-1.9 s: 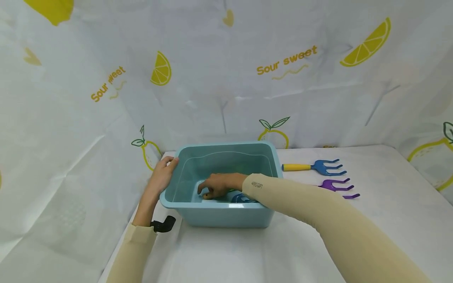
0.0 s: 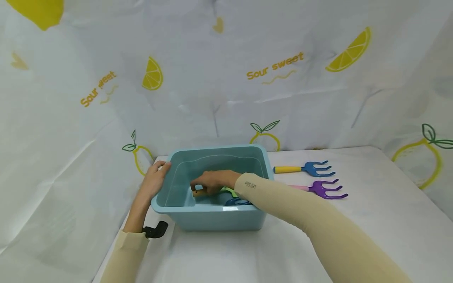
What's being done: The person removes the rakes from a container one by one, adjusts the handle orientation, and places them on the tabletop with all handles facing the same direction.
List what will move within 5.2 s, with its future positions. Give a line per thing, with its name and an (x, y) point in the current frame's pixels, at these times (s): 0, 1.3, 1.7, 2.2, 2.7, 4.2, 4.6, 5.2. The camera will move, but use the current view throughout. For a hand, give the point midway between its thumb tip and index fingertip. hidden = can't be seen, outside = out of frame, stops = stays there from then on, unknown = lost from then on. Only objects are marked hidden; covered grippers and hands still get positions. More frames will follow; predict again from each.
green rake with wooden handle: (219, 189) (215, 183) (213, 181) (213, 178) (214, 172) (236, 149) (261, 150) (288, 156)
right hand: (203, 194) (200, 188) (198, 186) (198, 183) (197, 176) (220, 150) (243, 150) (269, 154)

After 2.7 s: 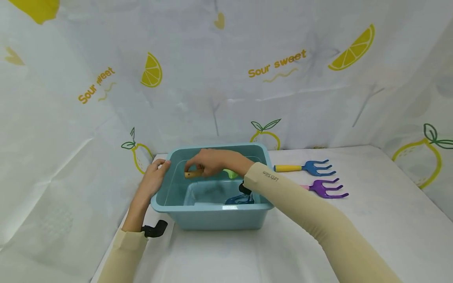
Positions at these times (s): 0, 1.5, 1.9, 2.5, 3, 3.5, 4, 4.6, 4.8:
green rake with wooden handle: (214, 171) (238, 149) (264, 150) (292, 157) (311, 164) (319, 179) (324, 201) (320, 215) (319, 214)
right hand: (198, 174) (222, 149) (245, 149) (271, 153) (291, 160) (303, 177) (307, 198) (302, 214) (302, 215)

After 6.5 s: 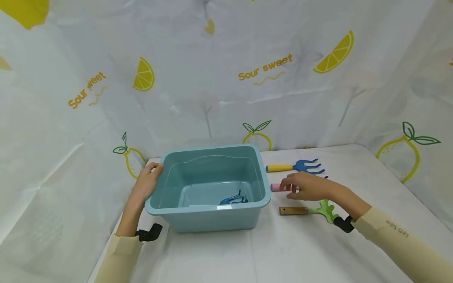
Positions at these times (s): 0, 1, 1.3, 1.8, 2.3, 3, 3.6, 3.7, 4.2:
right hand: (289, 196) (262, 161) (247, 156) (219, 157) (205, 166) (194, 184) (194, 198) (196, 201) (203, 209)

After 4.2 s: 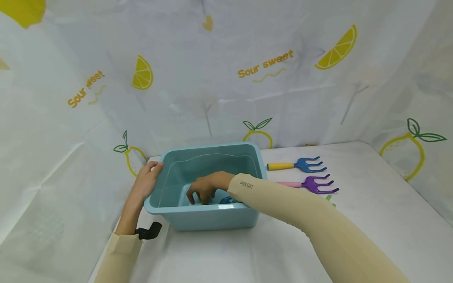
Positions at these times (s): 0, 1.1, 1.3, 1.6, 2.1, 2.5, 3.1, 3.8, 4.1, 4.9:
pale blue plastic rake: hidden (215, 197) (215, 197) (214, 196) (211, 192) (208, 189) (206, 184) (206, 183) (206, 183) (204, 175)
right hand: (203, 207) (205, 201) (205, 201) (204, 201) (201, 199) (197, 192) (193, 185) (193, 186) (193, 186) (190, 179)

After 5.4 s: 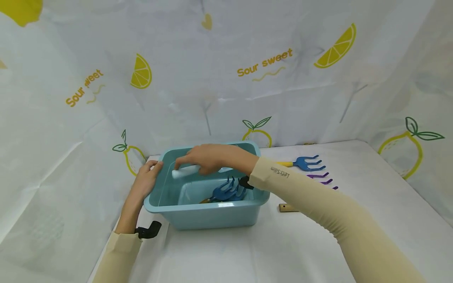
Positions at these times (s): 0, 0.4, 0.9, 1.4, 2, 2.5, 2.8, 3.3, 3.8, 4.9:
pale blue plastic rake: (206, 167) (209, 162) (226, 152) (258, 144) (288, 142) (308, 141) (321, 141) (337, 142) (351, 143) (358, 158)
right hand: (193, 171) (195, 165) (212, 155) (243, 148) (272, 145) (295, 142) (308, 142) (325, 144) (338, 145) (346, 158)

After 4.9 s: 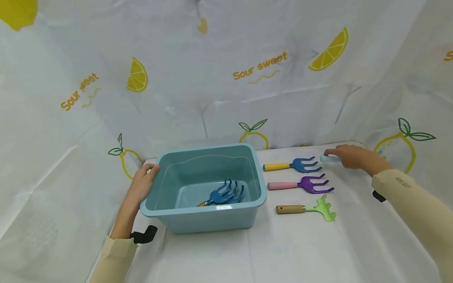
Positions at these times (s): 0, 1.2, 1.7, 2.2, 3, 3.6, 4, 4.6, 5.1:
right hand: (342, 159) (337, 166) (338, 166) (322, 154) (289, 148) (267, 146) (254, 146) (237, 149) (225, 152)

